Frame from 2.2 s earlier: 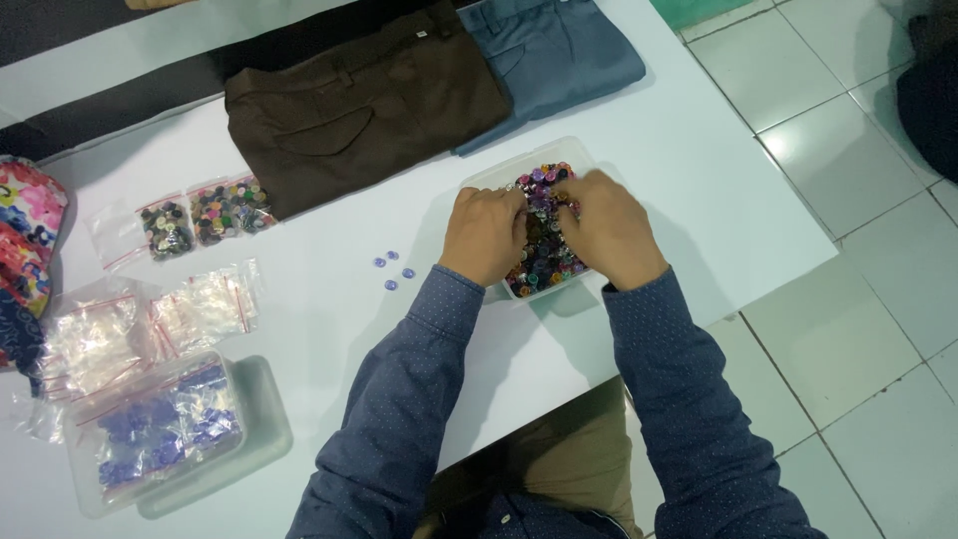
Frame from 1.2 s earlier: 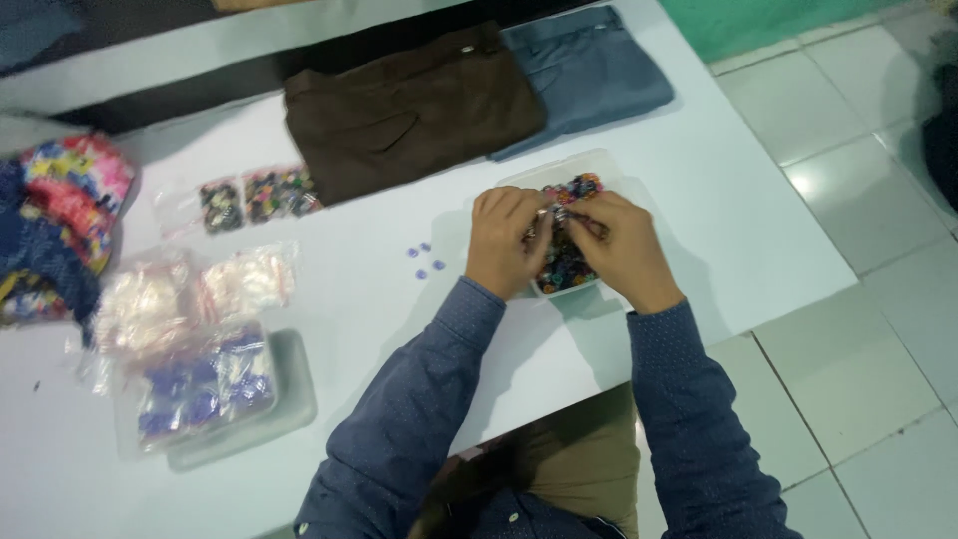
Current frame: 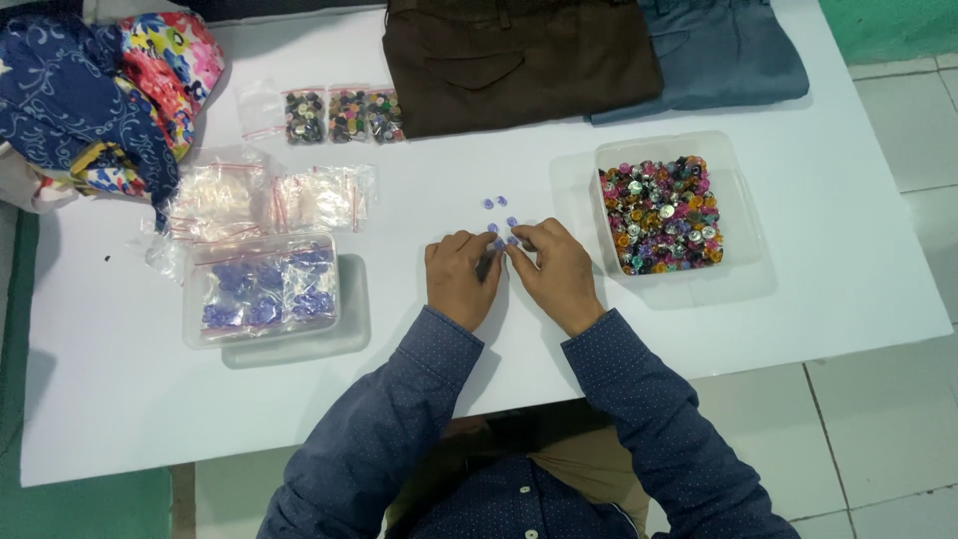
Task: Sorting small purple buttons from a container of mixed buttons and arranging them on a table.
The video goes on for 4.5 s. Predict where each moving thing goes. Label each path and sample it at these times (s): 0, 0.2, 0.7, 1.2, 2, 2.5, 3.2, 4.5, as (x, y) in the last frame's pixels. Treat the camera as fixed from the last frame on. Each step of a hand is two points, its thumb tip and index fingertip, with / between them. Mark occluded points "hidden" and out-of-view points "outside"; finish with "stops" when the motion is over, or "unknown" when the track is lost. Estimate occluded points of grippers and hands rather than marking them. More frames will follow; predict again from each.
left hand: (497, 253)/(495, 241) (486, 241)/(487, 231) (485, 219)/(483, 208) (499, 245)/(498, 230) (598, 264)/(619, 254) (656, 244)/(656, 223) (629, 212)/(636, 205) (630, 211)/(633, 209)
right hand: (511, 245)/(513, 233) (526, 236)/(523, 227) (509, 216)/(508, 207) (514, 231)/(511, 223) (658, 279)/(645, 254) (703, 237)/(692, 235) (705, 203)/(693, 185) (665, 262)/(665, 257)

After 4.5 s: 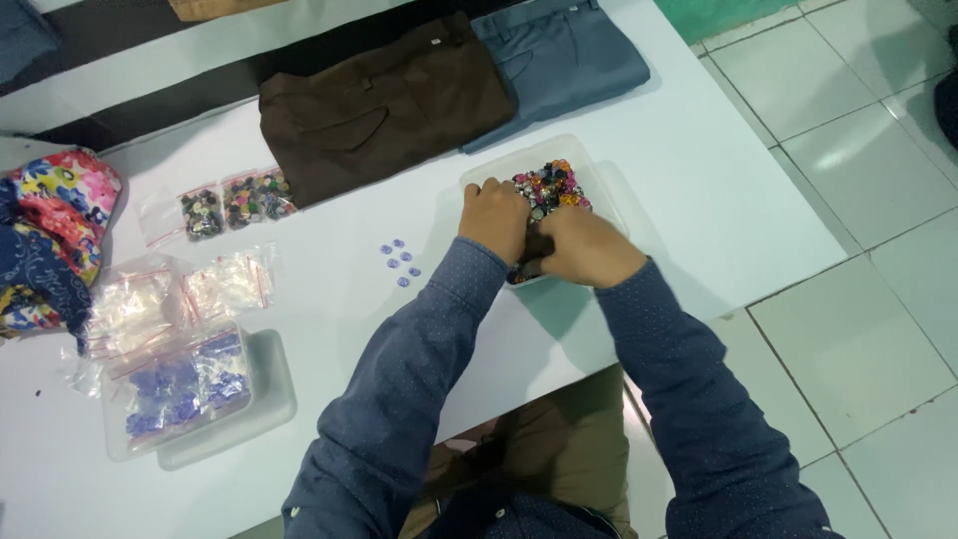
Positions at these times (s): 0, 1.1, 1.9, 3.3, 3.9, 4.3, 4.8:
left hand: (511, 223)/(513, 221) (549, 199)/(542, 202) (510, 230)/(515, 220) (514, 229)/(515, 212) (402, 313)/(395, 305) (408, 310)/(396, 303) (367, 328)/(356, 312)
right hand: (544, 262)/(546, 257) (564, 212)/(568, 132) (555, 216)/(556, 217) (542, 219)/(528, 206) (413, 303)/(408, 295) (409, 304)/(409, 295) (415, 316)/(413, 306)

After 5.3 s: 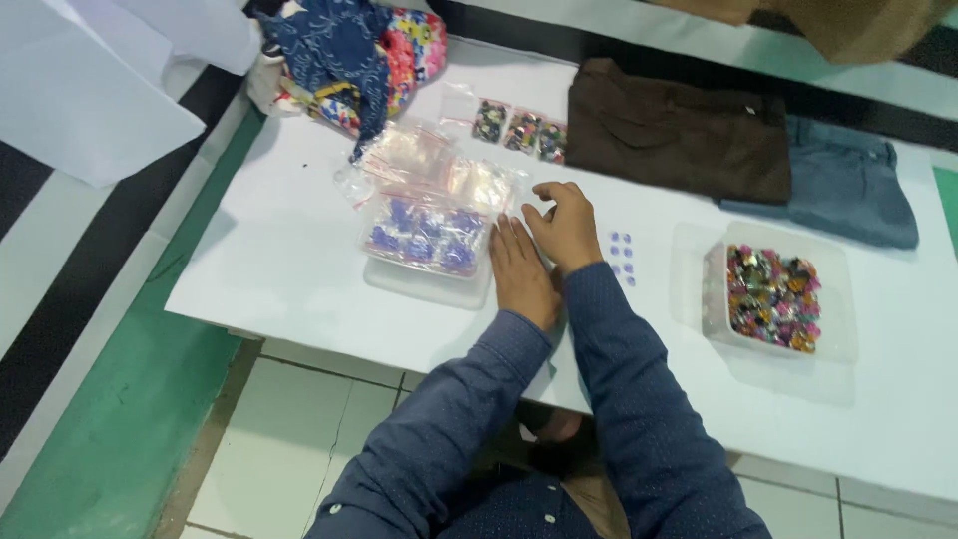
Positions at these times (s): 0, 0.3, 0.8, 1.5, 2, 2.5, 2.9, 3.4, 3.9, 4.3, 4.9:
small clear zip bag: hidden (494, 184) (532, 183) (654, 166) (632, 185) (638, 180) (645, 176) (630, 185) (632, 198) (632, 208) (621, 202)
left hand: (552, 291)/(516, 222) (532, 261)/(512, 217) (565, 235)/(552, 216) (640, 211)/(644, 192) (634, 217)/(639, 213) (634, 201)/(635, 206) (637, 211)/(636, 211) (613, 204)/(625, 182) (613, 206)/(646, 192) (647, 227)/(647, 178) (629, 211)/(635, 174)
right hand: (526, 208)/(536, 191) (499, 200)/(513, 180) (558, 190)/(561, 191) (660, 199)/(654, 199) (635, 209)/(640, 200) (642, 207)/(638, 202) (655, 199)/(646, 196) (642, 204)/(632, 205) (635, 214)/(632, 213) (655, 208)/(642, 204) (684, 202)/(675, 186)

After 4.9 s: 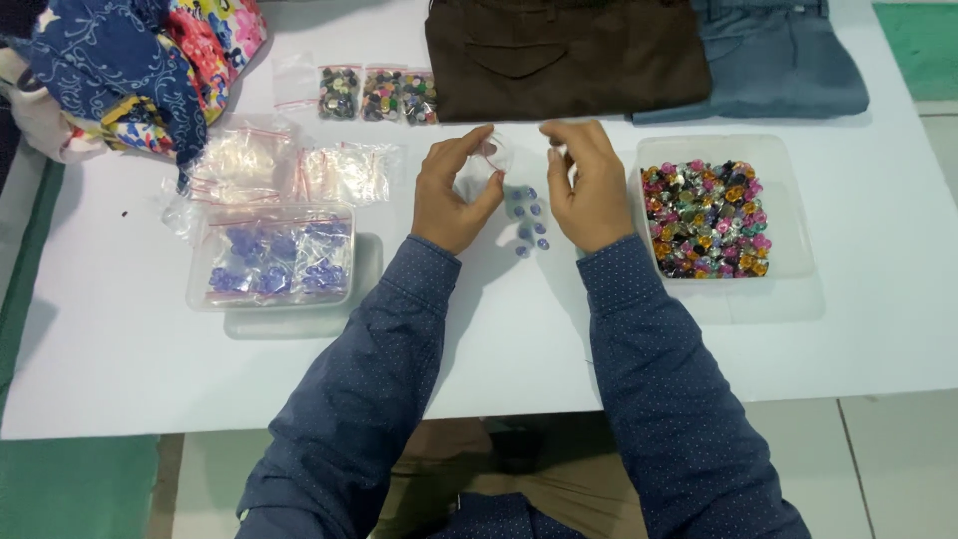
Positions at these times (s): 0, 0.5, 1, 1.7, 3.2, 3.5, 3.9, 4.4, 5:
small purple button: (531, 193) (531, 193) (531, 193) hidden hidden hidden (524, 131) hidden hidden
small purple button: (534, 210) (534, 210) (534, 210) (534, 210) (534, 210) (534, 210) (534, 210) (534, 182) (533, 147)
small clear zip bag: (485, 168) (484, 183) (491, 172) (517, 192) (496, 165) (492, 165) (490, 162) (487, 160) (495, 164)
left hand: (500, 175)/(490, 128) (489, 192)/(488, 137) (478, 176)/(491, 146) (516, 188)/(512, 125) (509, 177)/(498, 131) (506, 177)/(492, 131) (507, 175)/(487, 130) (509, 171)/(484, 126) (518, 173)/(494, 130)
right hand: (556, 148)/(539, 131) (514, 189)/(507, 173) (524, 157)/(520, 160) (524, 172)/(514, 176) (531, 187)/(532, 172) (527, 192)/(519, 176) (530, 135)/(526, 124) (534, 189)/(537, 179) (537, 152)/(535, 141)

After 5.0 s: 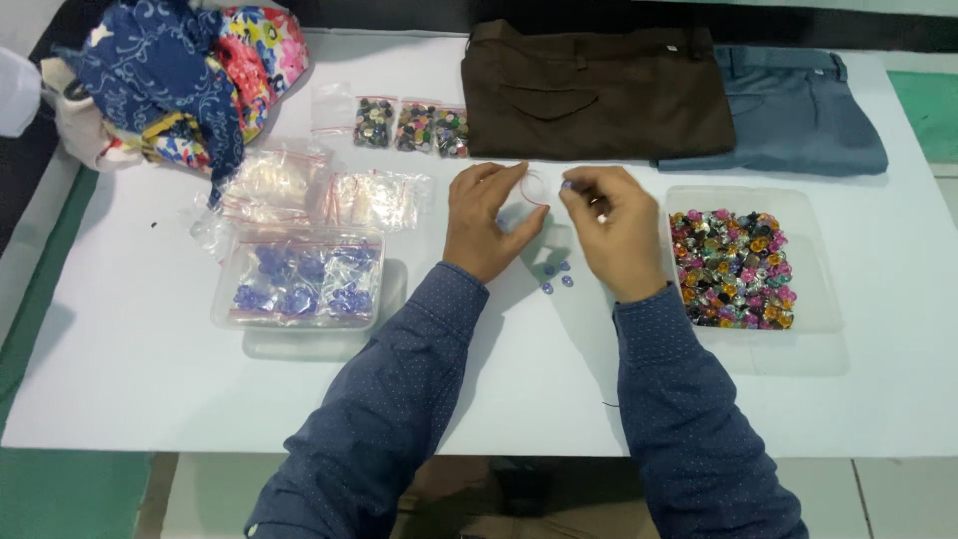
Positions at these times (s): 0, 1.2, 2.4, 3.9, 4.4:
small purple button: (564, 266) (578, 194) hidden hidden hidden
right hand: (569, 191)/(568, 180) (575, 197)/(576, 186) (573, 228)/(569, 216) (559, 181)/(548, 163) (528, 227)/(524, 217)

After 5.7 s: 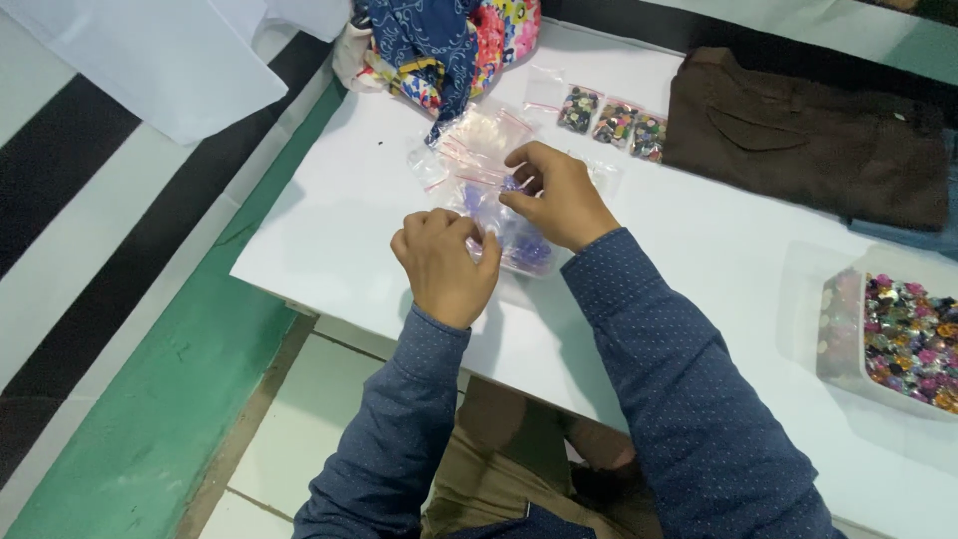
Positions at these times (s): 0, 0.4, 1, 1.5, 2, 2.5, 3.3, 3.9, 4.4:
left hand: (490, 240)/(480, 249) (478, 242)/(460, 215) (503, 243)/(465, 212) (582, 272)/(570, 246) (907, 362)/(926, 356) (942, 272)/outside (902, 308)/(923, 306) (895, 305)/(911, 305) (907, 317)/(924, 320)
right hand: (505, 199)/(508, 163) (517, 189)/(513, 172) (534, 222)/(540, 202) (628, 259)/(634, 242) outside outside outside outside outside

